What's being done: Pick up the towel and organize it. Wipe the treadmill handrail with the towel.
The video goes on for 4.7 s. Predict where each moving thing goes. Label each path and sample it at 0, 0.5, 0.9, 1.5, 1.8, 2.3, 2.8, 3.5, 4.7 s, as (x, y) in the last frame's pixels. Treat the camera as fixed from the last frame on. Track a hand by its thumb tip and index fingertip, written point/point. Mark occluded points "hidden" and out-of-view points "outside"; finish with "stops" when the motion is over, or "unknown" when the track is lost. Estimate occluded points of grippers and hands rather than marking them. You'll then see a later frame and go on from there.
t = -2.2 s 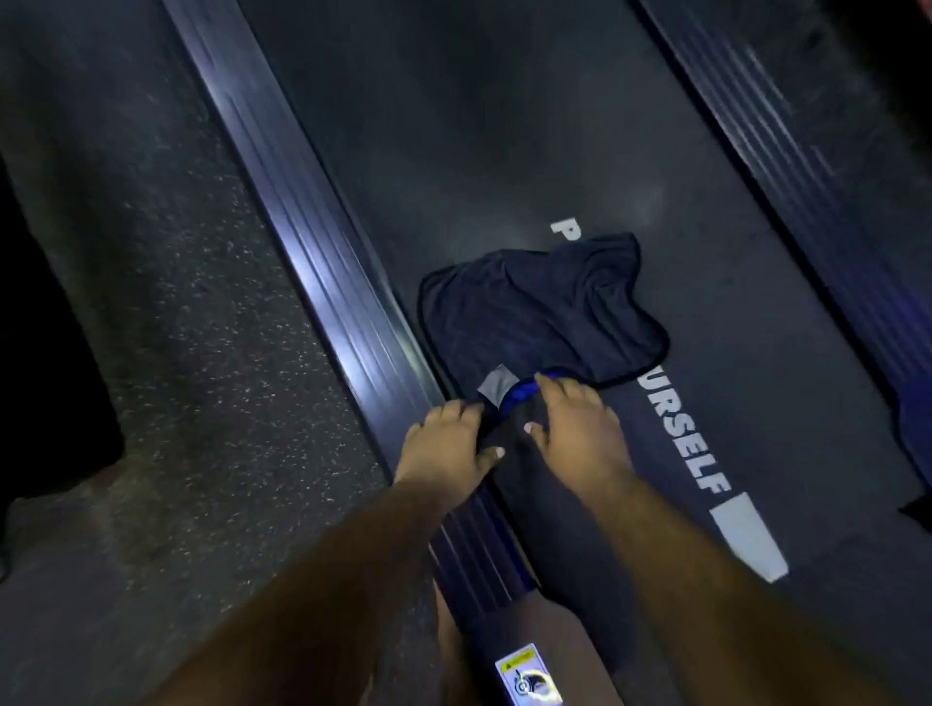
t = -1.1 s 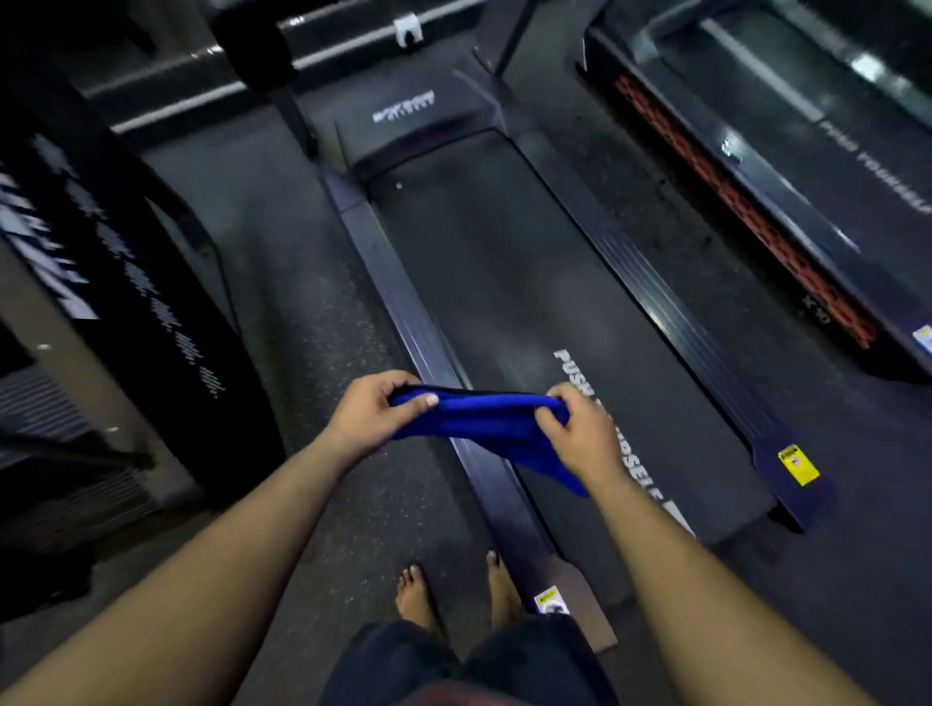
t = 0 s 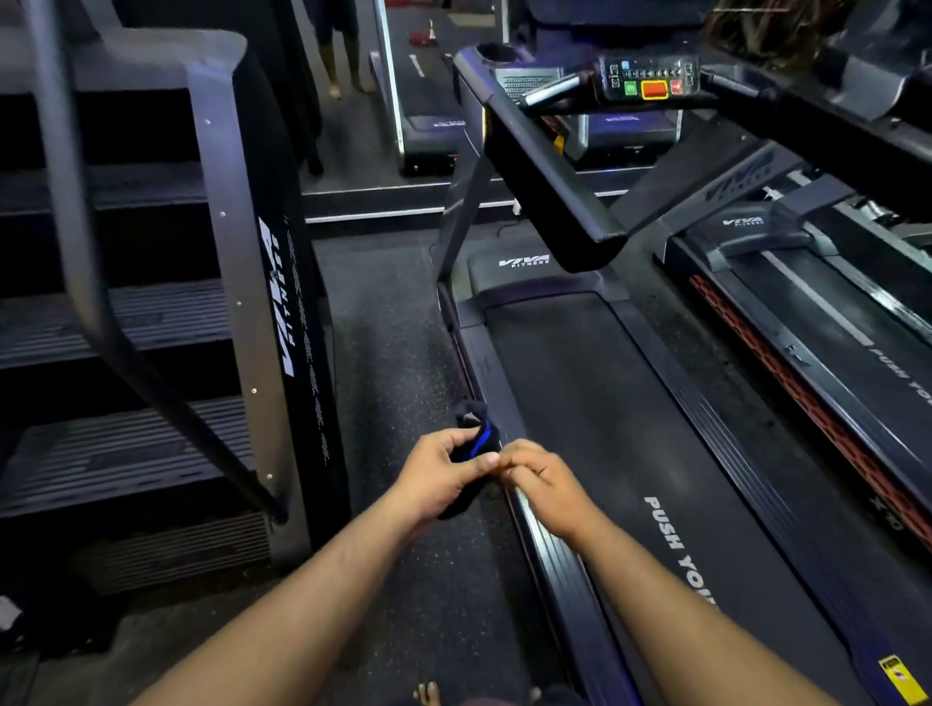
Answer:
dark navy and blue towel: (473, 444) (464, 410) (458, 318) (435, 185) (428, 222) (458, 209) (531, 148) (671, 123) (563, 160)
left hand: (498, 463)/(498, 443) (450, 341)/(470, 316) (393, 282)/(414, 259) (402, 144)/(404, 136) (415, 165)/(417, 171) (431, 164)/(427, 148) (488, 78)/(491, 62) (631, 56)/(638, 52) (518, 126)/(565, 131)
right hand: (507, 474)/(490, 477) (487, 405)/(490, 392) (488, 297)/(504, 293) (475, 92)/(477, 90) (452, 192)/(453, 194) (464, 186)/(491, 155) (568, 94)/(578, 91) (707, 44)/(722, 46) (542, 152)/(569, 157)

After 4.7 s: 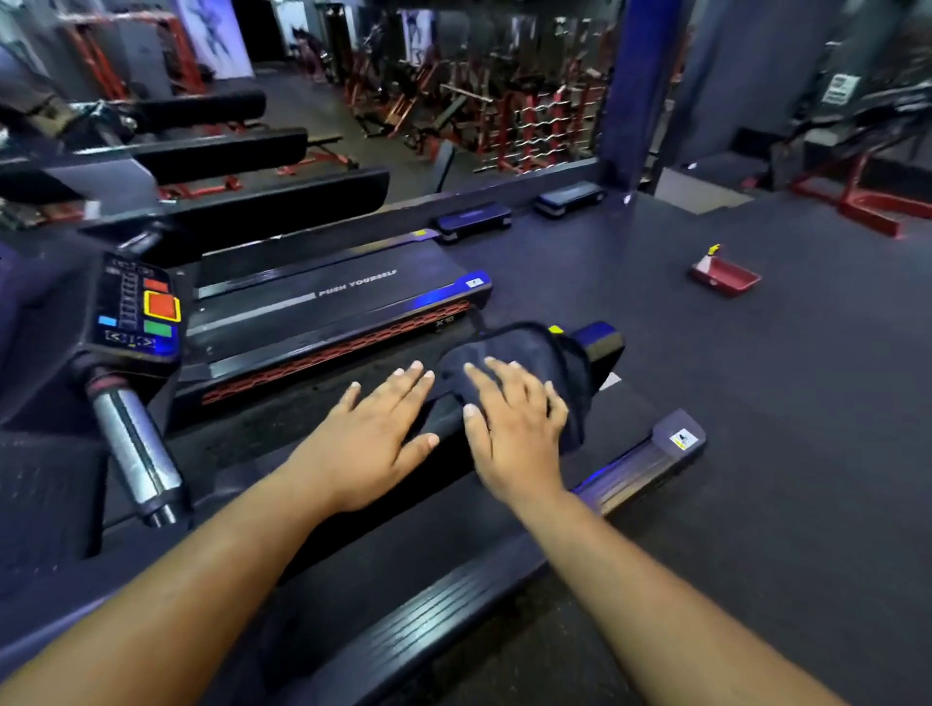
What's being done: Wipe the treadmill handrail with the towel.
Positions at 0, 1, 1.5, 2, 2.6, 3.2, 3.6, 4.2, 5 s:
dark navy and blue towel: (518, 367) (540, 378) (571, 358) (556, 367) (509, 411) (555, 371) (523, 384) (419, 436) (259, 533)
left hand: (433, 435)/(427, 371) (427, 439)/(448, 377) (428, 441)/(449, 381) (427, 441)/(447, 381) (429, 440)/(447, 378) (427, 441)/(437, 370) (426, 442)/(425, 361) (315, 516)/(328, 411) (135, 597)/(193, 437)
right hand: (480, 400)/(481, 369) (535, 368)/(583, 348) (565, 331)/(581, 311) (537, 345)/(548, 330) (486, 419)/(538, 400) (542, 346)/(547, 330) (505, 366)/(509, 344) (382, 439)/(394, 411) (177, 564)/(208, 493)

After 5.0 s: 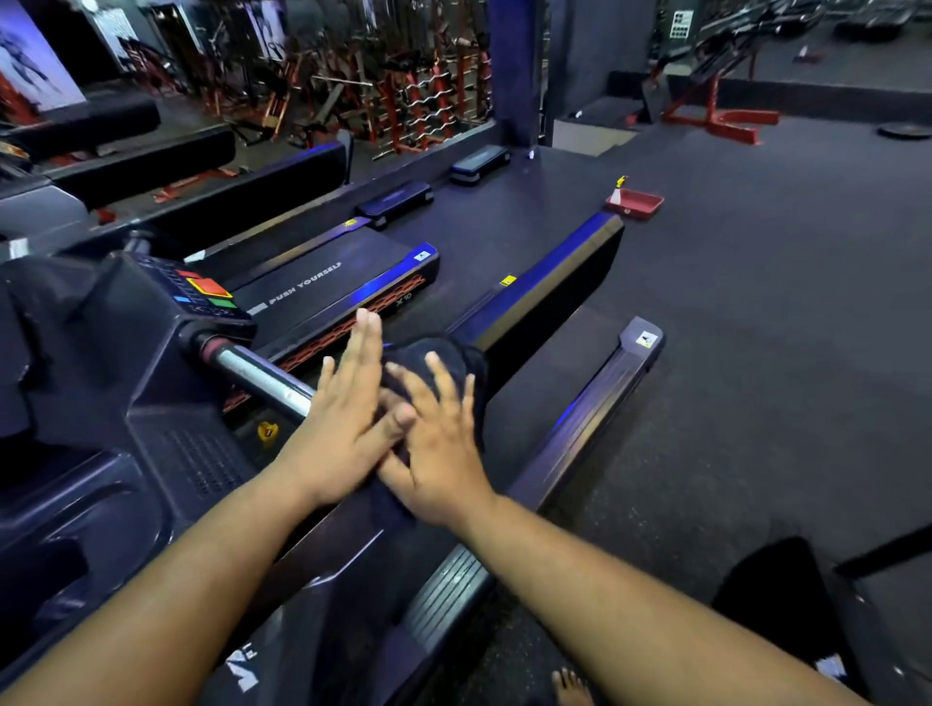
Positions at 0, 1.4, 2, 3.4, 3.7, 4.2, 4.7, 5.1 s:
dark navy and blue towel: (431, 400) (557, 278) (588, 240) (407, 394) (408, 403) (310, 492) (185, 563) (88, 652)
left hand: (415, 411)/(376, 323) (511, 377)/(470, 308) (511, 374)/(469, 309) (378, 497)/(310, 402) (278, 588)/(195, 478) (205, 638)/(133, 506) (70, 675)/(28, 532) outside
right hand: (379, 438)/(376, 386) (537, 266)/(528, 253) (583, 239)/(595, 214) (380, 411)/(381, 370) (361, 411)/(371, 378) (233, 522)/(253, 457) (94, 662)/(117, 549) outside/(31, 598)

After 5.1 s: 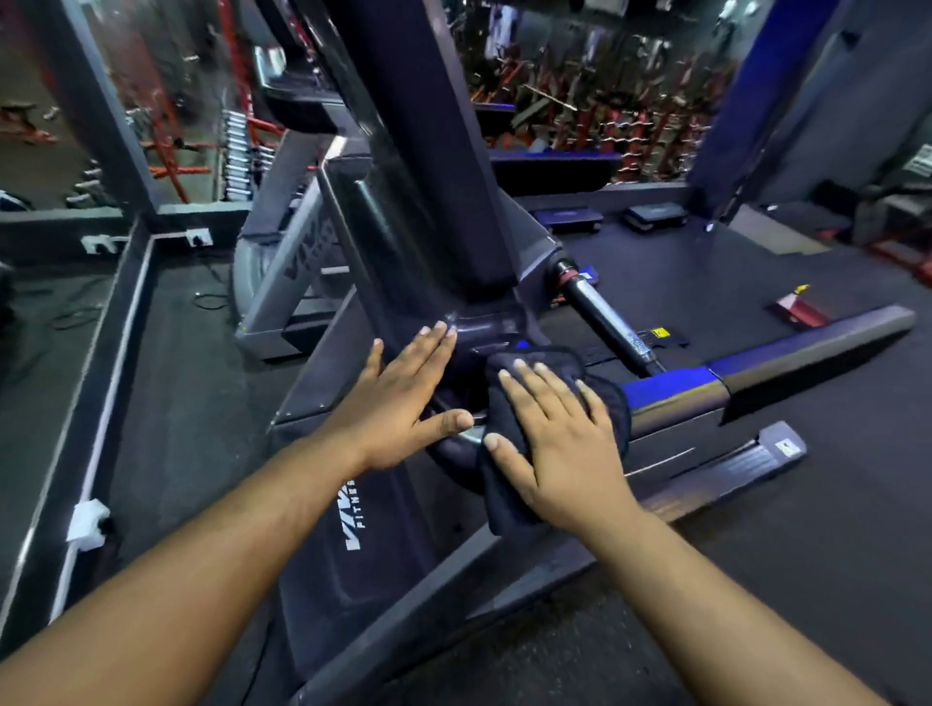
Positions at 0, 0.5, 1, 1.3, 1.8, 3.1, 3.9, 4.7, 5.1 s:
dark navy and blue towel: (550, 425) (487, 435) (536, 413) (497, 407) (503, 430) (552, 415) (539, 356) (518, 372) (483, 431)
left hand: (474, 418)/(453, 331) (421, 386)/(426, 317) (413, 388)/(420, 326) (410, 377)/(423, 323) (423, 398)/(424, 328) (471, 422)/(452, 336) (544, 424)/(491, 327) (419, 388)/(389, 311) (417, 384)/(403, 319)
right hand: (492, 437)/(505, 376) (424, 425)/(443, 375) (509, 426)/(498, 375) (441, 376)/(477, 335) (451, 425)/(461, 375) (498, 417)/(535, 365) (520, 358)/(546, 312) (477, 369)/(489, 323) (444, 424)/(458, 398)

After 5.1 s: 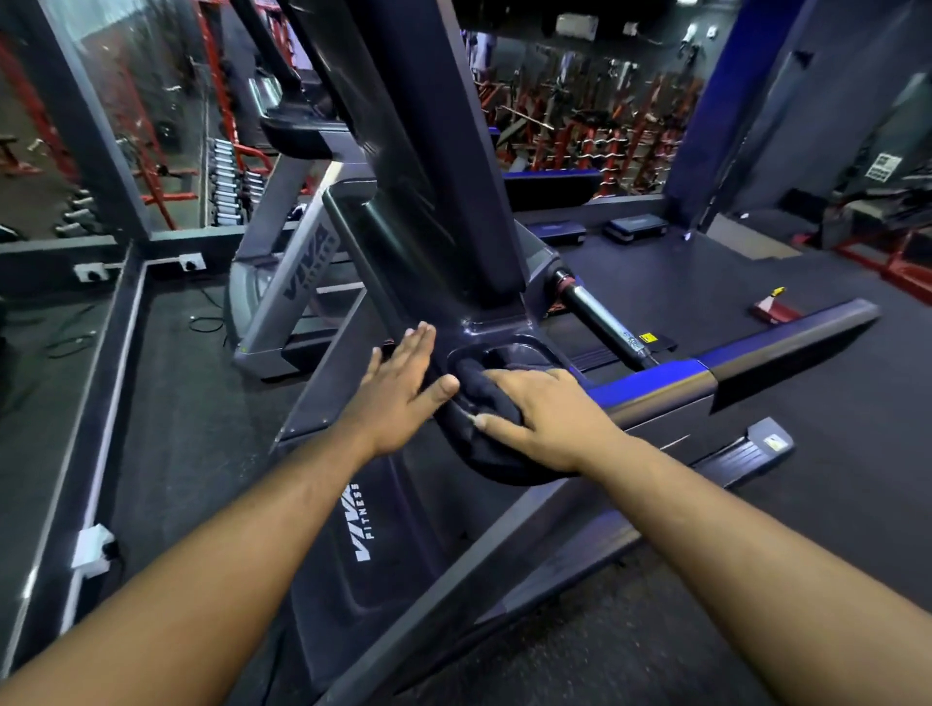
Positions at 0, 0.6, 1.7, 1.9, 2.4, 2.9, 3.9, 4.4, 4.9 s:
dark navy and blue towel: (507, 419) (544, 382) (623, 390) (671, 370) (614, 345) (601, 327) (567, 340) (625, 373) (693, 372)
left hand: (451, 378)/(426, 325) (473, 381)/(453, 327) (611, 427)/(568, 336) (648, 411)/(591, 329) (648, 397)/(576, 328) (643, 381)/(570, 324) (647, 363)/(565, 305) (639, 354)/(561, 299) (655, 386)/(590, 320)
right hand: (474, 414)/(481, 392) (501, 383)/(523, 339) (606, 425)/(616, 367) (635, 379)/(644, 337) (591, 356)/(592, 306) (603, 354)/(591, 291) (557, 330)/(542, 317) (607, 383)/(570, 367) (673, 385)/(653, 358)

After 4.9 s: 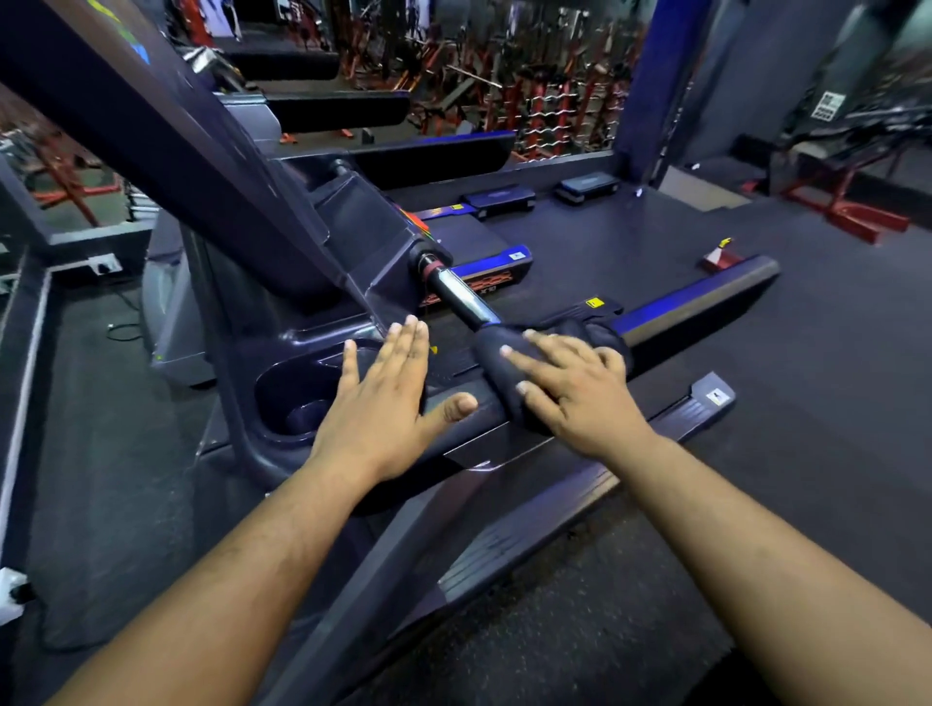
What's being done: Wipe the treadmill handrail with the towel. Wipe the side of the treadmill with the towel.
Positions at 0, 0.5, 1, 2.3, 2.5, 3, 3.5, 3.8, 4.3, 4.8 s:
dark navy and blue towel: (546, 367) (521, 400) (541, 380) (716, 303) (737, 292) (791, 285) (905, 271) (912, 250) (854, 223) (744, 204)
left hand: (470, 400)/(420, 320) (464, 410)/(426, 325) (494, 429)/(447, 336) (730, 323)/(668, 276) (758, 297)/(703, 271) (814, 258)/(811, 262) (903, 248)/(920, 245) (859, 245)/(859, 243) (825, 199)/(822, 201) (723, 182)/(720, 182)
right hand: (521, 386)/(508, 353) (491, 393)/(492, 359) (499, 362)/(513, 331) (706, 311)/(703, 277) (729, 297)/(736, 265) (844, 266)/(856, 243) outside outside (886, 206)/(887, 200) (756, 190)/(755, 188)

